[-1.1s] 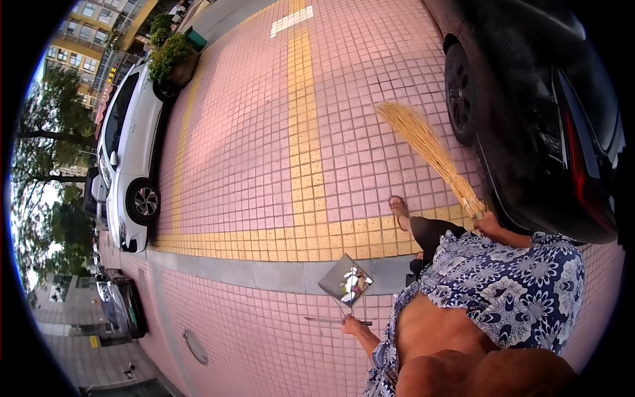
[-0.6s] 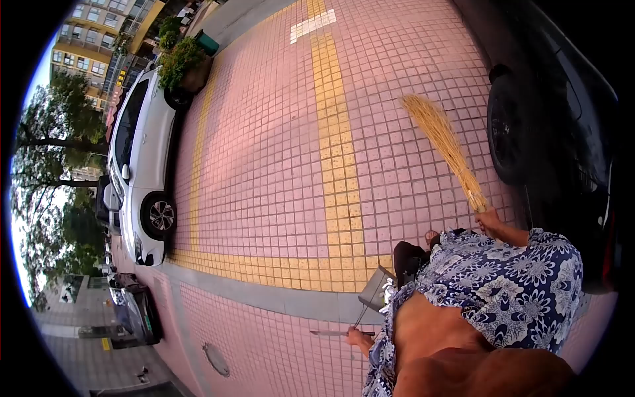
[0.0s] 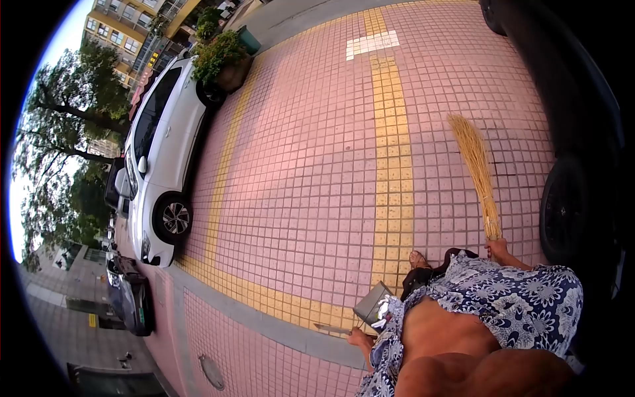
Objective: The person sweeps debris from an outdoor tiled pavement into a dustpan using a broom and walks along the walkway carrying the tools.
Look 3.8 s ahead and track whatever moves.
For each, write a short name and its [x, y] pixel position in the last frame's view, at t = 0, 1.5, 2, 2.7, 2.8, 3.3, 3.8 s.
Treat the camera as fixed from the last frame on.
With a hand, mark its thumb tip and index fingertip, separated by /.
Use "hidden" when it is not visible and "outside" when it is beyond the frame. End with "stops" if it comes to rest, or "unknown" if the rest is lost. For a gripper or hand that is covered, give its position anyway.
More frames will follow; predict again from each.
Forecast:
straw broom: [479, 174] [366, 43] [339, 33] [318, 12] [318, 12] [318, 6] outside
gray metal long-handled dustpan: [375, 307] [301, 115] [282, 87] [279, 51] [278, 46] [275, 27] [270, 17]
long metal litter tongs: [342, 331] [275, 131] [253, 100] [255, 59] [256, 53] [257, 33] [256, 21]
left hand: [355, 330]/[355, 333] [277, 127]/[277, 128] [260, 99]/[260, 100] [260, 58]/[260, 59] [262, 51]/[262, 53] [261, 32]/[261, 33] [260, 20]/[260, 21]
right hand: [490, 248]/[491, 247] [373, 77]/[374, 78] [339, 57]/[341, 58] [322, 25]/[324, 25] [324, 23]/[326, 23] [318, 12]/[321, 13] [309, 4]/[310, 3]

